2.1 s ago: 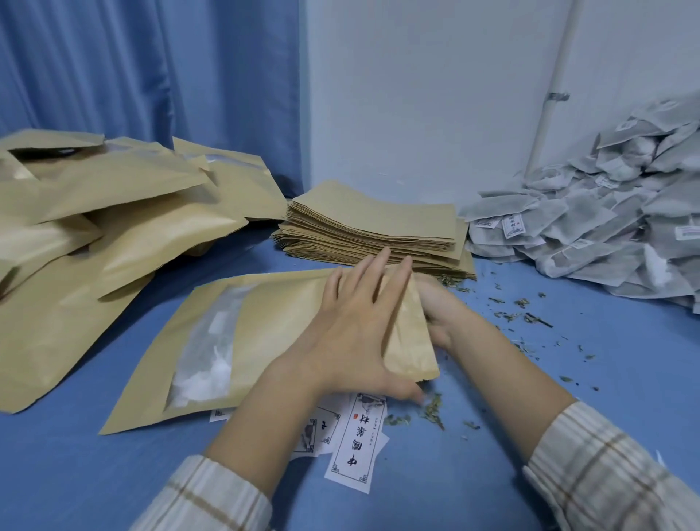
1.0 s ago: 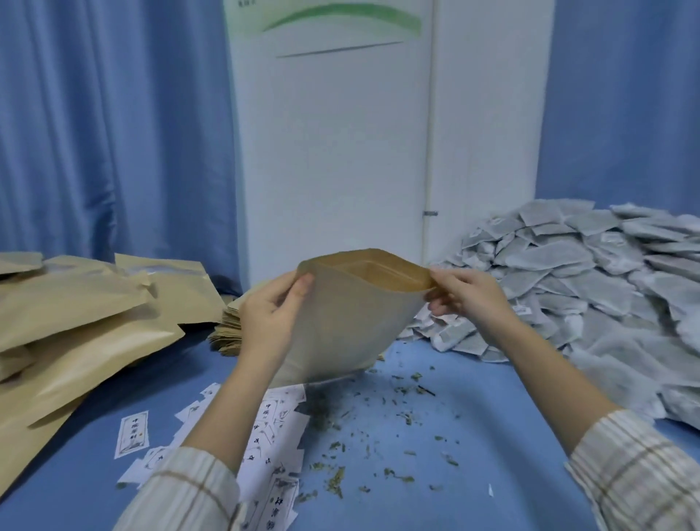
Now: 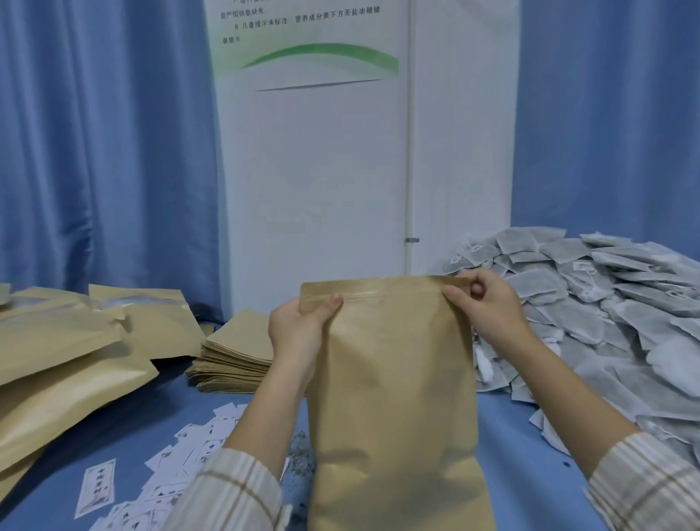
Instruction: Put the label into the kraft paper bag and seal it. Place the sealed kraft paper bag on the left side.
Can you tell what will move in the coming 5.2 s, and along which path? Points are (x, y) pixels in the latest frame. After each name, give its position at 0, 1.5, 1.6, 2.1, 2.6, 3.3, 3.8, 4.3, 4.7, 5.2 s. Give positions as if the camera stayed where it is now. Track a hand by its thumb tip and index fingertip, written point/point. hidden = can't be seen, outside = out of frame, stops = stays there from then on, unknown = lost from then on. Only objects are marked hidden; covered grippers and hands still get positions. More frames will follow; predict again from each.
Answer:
kraft paper bag with window: (394, 405) (392, 392) (391, 393) (395, 392) (417, 325) (321, 385) (58, 294) (42, 316) stops
kraft paper bag with window: (249, 334) (249, 334) (249, 334) (249, 334) (249, 334) (249, 334) (249, 334) (267, 340) (277, 348) (282, 357)
left hand: (341, 294)/(337, 298) (329, 290)/(333, 302) (328, 291)/(327, 296) (377, 294)/(364, 300) (389, 329)/(382, 328) (271, 402)/(203, 390) (110, 361)/(131, 348) (206, 360)/(218, 359) (234, 369)/(240, 375) (247, 383)/(260, 388)
right hand: (442, 286)/(451, 287) (415, 256)/(443, 290) (416, 259)/(443, 294) (361, 253)/(372, 280) (484, 251)/(475, 287) (379, 421)/(366, 406) (134, 277)/(121, 317) (204, 340)/(217, 327) (271, 389)/(267, 381) (271, 402)/(264, 390)

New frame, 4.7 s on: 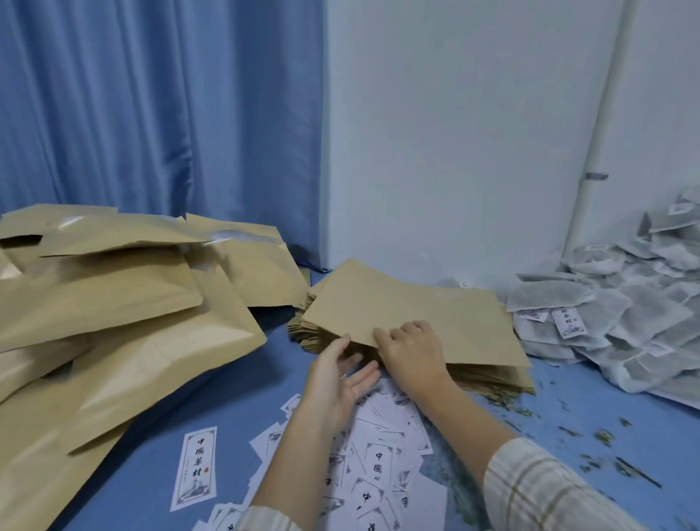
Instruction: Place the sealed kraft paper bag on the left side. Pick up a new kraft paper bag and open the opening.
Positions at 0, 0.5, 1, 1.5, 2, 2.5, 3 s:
kraft paper bag with window: (416, 315) (435, 331) (501, 265) (465, 395) (479, 441) (473, 440) (471, 443)
left hand: (357, 337)/(362, 344) (383, 362)/(400, 372) (408, 379)/(458, 287) outside/(585, 432) (686, 480)/(691, 485) (668, 501)/(653, 492) (622, 492)/(617, 511)
right hand: (396, 365)/(394, 355) (418, 397)/(408, 378) (659, 245)/(564, 263) (621, 456)/(619, 466) (664, 469)/(627, 463) (682, 494)/outside (660, 522)/outside

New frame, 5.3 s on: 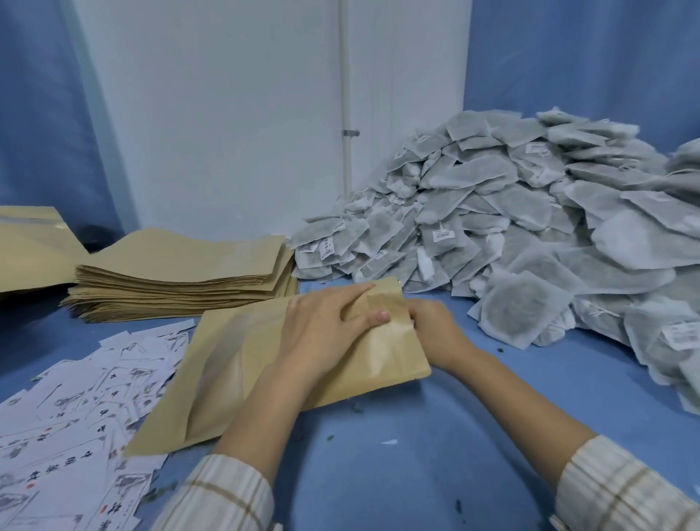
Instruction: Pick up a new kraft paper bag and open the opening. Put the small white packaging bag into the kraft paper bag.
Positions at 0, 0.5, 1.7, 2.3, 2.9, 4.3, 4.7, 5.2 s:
kraft paper bag with window: (279, 356) (330, 347) (314, 353) (335, 350) (322, 361) (306, 359) stops
small white herb sachet: (556, 327) hidden (507, 308) hidden hidden hidden hidden hidden
small white herb sachet: (541, 266) (541, 266) (541, 266) (541, 266) (530, 282) hidden hidden hidden
small white herb sachet: hidden hidden hidden hidden hidden (521, 252) (507, 252) (481, 296)
left hand: (390, 306)/(379, 278) (441, 311)/(423, 281) (422, 296)/(400, 272) (444, 310)/(430, 282) (435, 310)/(416, 285) (422, 302)/(401, 282) (409, 302)/(387, 285) (410, 300)/(388, 285)
right hand: (393, 320)/(381, 330) (518, 306)/(529, 271) (518, 328)/(538, 296) (439, 319)/(430, 304) (523, 307)/(516, 286) (448, 293)/(434, 292) (520, 276)/(517, 253) (492, 279)/(492, 276)

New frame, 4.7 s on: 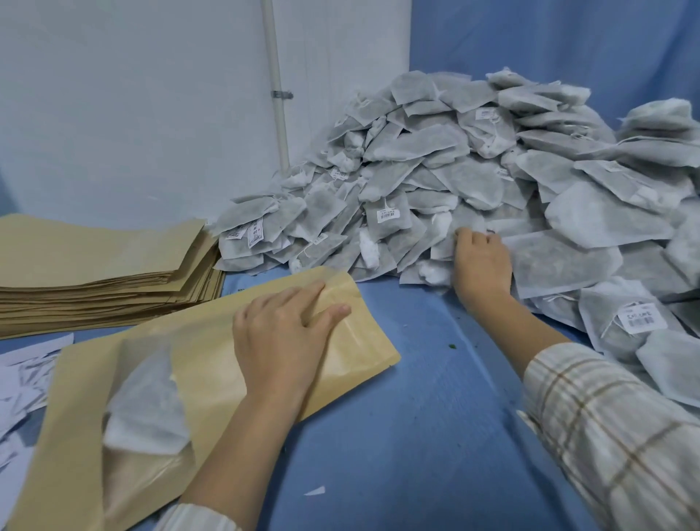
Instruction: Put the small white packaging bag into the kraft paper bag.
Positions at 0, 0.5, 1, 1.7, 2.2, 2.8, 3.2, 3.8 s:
kraft paper bag with window: (202, 383) (203, 390) (218, 377) (223, 373) (211, 373) (200, 367) (191, 365) (184, 377)
small white herb sachet: (457, 232) (427, 289) (408, 290) hidden hidden hidden hidden hidden
small white herb sachet: hidden hidden (434, 334) (406, 299) (420, 298) (392, 292) hidden hidden
small white herb sachet: hidden (362, 266) (362, 266) (362, 266) (362, 266) (362, 266) (362, 266) (374, 315)
left hand: (343, 300)/(318, 278) (343, 298)/(318, 279) (351, 289)/(338, 268) (373, 315)/(345, 278) (364, 309)/(337, 273) (349, 295)/(326, 258) (345, 296)/(321, 254) (336, 296)/(311, 262)
right hand: (471, 258)/(468, 232) (440, 266)/(440, 261) (418, 260)/(423, 270) (406, 316)/(415, 305) (431, 306)/(419, 281) (393, 303)/(390, 274) (312, 308)/(310, 313) (364, 331)/(373, 285)

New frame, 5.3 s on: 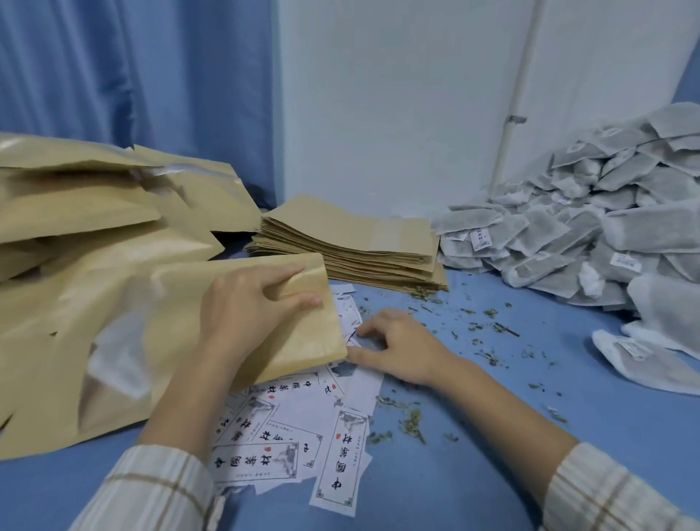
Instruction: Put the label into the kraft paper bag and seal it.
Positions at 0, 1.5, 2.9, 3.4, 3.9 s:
kraft paper bag with window: (180, 334) (338, 295) (534, 224) (509, 257) (545, 251)
left hand: (322, 295)/(305, 260) (446, 350)/(438, 248) (466, 54)/(467, 83) (441, 103)/(428, 129) (509, 64)/(509, 109)
right hand: (339, 352)/(360, 337) (420, 262)/(420, 271) (672, 54)/(615, 86) (621, 108)/(612, 151) (511, 23)/(531, 86)

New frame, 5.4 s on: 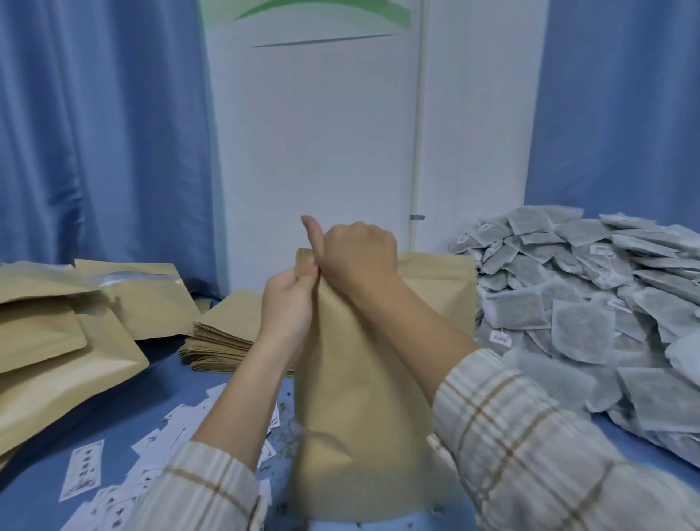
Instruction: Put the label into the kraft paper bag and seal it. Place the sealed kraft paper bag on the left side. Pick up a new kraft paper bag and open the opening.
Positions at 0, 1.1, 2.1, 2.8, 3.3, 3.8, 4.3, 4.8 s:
kraft paper bag with window: (372, 383) (314, 397) (81, 238) outside outside outside outside hidden
kraft paper bag with window: (235, 314) (235, 314) (235, 314) (283, 323) (272, 317) (237, 278) (299, 397) (308, 431)
left hand: (313, 256)/(324, 285) (393, 399)/(418, 377) (81, 292)/(120, 285) (198, 340)/(202, 341) (226, 321)/(239, 333) (226, 351)/(236, 288) (415, 462)/(388, 382) (399, 390)/(392, 409)
right hand: (302, 218)/(335, 260) (406, 375)/(393, 367) (147, 257)/(124, 277) (218, 337)/(253, 312) (233, 327)/(232, 332) (257, 284)/(241, 299) (382, 395)/(379, 398) (401, 430)/(416, 450)

